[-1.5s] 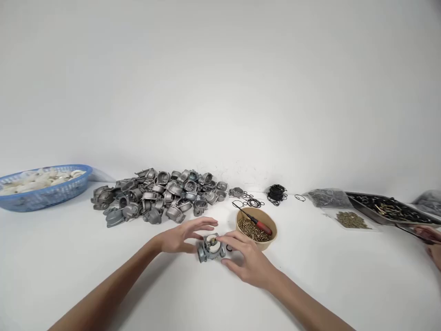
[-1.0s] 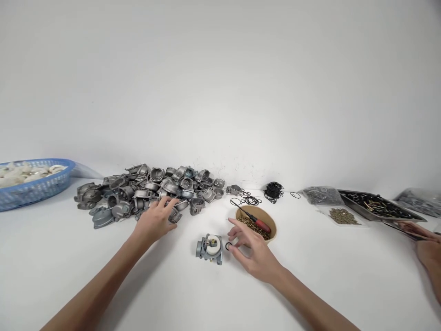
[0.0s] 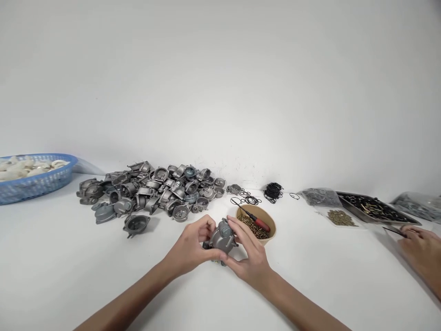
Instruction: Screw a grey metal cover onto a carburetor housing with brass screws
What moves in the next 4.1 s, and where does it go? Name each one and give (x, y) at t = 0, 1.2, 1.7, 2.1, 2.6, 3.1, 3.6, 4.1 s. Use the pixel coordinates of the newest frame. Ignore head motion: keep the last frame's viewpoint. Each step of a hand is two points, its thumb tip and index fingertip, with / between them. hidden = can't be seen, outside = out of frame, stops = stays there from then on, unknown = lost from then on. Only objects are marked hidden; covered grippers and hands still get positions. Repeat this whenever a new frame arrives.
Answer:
grey metal cover: (223, 237) (234, 229) (224, 238) stops
left hand: (226, 255)/(213, 236) (216, 255)/(225, 249) (217, 255)/(219, 225) (213, 251)/(223, 228) (206, 248)/(221, 226) (209, 247)/(221, 226) (210, 247)/(220, 226) (213, 257)/(221, 225)
right hand: (222, 252)/(229, 221) (233, 237)/(236, 210) (224, 247)/(222, 219) (242, 229)/(235, 224) (244, 235)/(250, 241) (252, 244)/(266, 249) (257, 250)/(261, 251) (264, 242)/(264, 247)

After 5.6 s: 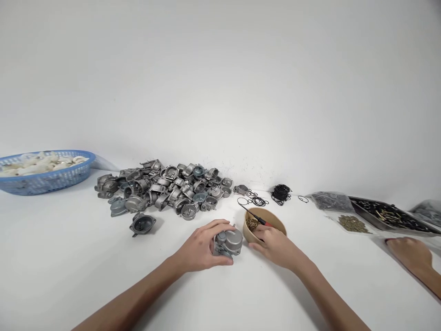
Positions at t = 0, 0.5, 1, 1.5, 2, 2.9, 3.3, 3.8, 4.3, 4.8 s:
carburetor housing: (226, 248) (226, 249) (226, 250) (227, 250) (228, 251) (228, 251) (230, 250) (226, 249) (228, 251) (216, 238)
grey metal cover: (231, 239) (231, 239) (231, 239) (231, 239) (231, 239) (231, 238) (231, 238) (231, 240) (233, 244) (223, 234)
red-handled screwdriver: (259, 219) (259, 219) (259, 219) (259, 219) (259, 219) (259, 219) (259, 220) (262, 219) (269, 215) (259, 228)
brass screw: hidden hidden hidden (267, 236) (241, 248) (240, 247) hidden hidden hidden hidden
left hand: (232, 264)/(235, 230) (232, 261)/(235, 230) (232, 258)/(235, 230) (232, 255)/(234, 230) (232, 255)/(234, 231) (232, 254)/(233, 231) (232, 255)/(232, 231) (234, 262)/(237, 226) (233, 266)/(234, 228) (221, 250)/(218, 227)
right hand: (251, 238)/(257, 248) (257, 247)/(269, 251) (265, 251)/(271, 255) (268, 237)/(265, 236) (247, 248)/(242, 253) (242, 247)/(240, 250) (258, 226)/(253, 222) (267, 223)/(265, 220) (275, 212)/(279, 210) (262, 218)/(272, 220)

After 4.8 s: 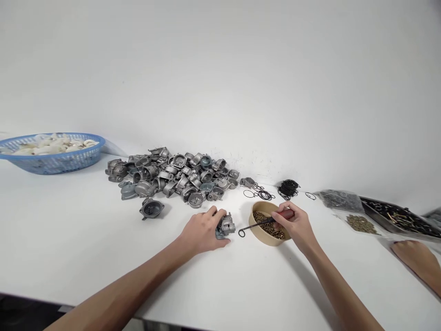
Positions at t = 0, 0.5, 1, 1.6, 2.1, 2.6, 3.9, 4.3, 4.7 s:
left hand: (227, 239)/(224, 216) (229, 220)/(222, 217) (229, 223)/(223, 216) (226, 232)/(227, 214) (229, 233)/(226, 214) (227, 229)/(224, 211) (226, 231)/(227, 215) (225, 232)/(229, 215) (223, 234)/(228, 217)
right hand: (271, 211)/(280, 214) (272, 211)/(279, 212) (265, 215)/(273, 216) (270, 216)/(268, 220) (272, 217)/(270, 218) (270, 224)/(267, 220) (280, 219)/(275, 215) (278, 218)/(273, 215) (276, 223)/(272, 219)

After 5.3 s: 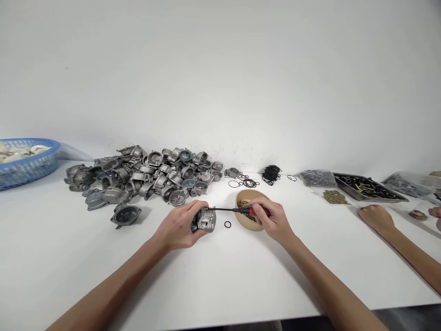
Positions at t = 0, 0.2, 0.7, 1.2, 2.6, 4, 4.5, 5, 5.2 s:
carburetor housing: (202, 220) (202, 217) (204, 220) (204, 221) (202, 221) (206, 221) (224, 226) (310, 192) (311, 198)
grey metal cover: (210, 219) (210, 216) (212, 219) (211, 219) (210, 220) (212, 216) (235, 219) (320, 190) (319, 193)
red-handled screwdriver: (245, 211) (246, 209) (248, 209) (248, 209) (245, 209) (257, 198) (263, 199) stops
left hand: (207, 227)/(208, 208) (207, 224)/(207, 206) (208, 227)/(209, 208) (208, 228)/(209, 209) (208, 229)/(206, 210) (221, 236)/(213, 209) (232, 251)/(218, 197) (212, 217)/(213, 204) (213, 220)/(215, 207)
right hand: (254, 206)/(248, 208) (252, 211)/(251, 208) (253, 211)/(253, 209) (254, 211)/(254, 209) (253, 205)/(253, 210) (253, 206)/(249, 196) (237, 228)/(235, 210) (314, 189)/(316, 182) (313, 194)/(314, 184)

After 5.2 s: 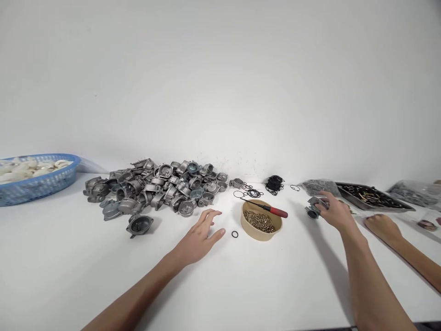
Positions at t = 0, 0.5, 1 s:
right hand: (316, 204)/(317, 194) (312, 200)/(315, 206) (323, 200)/(325, 205)

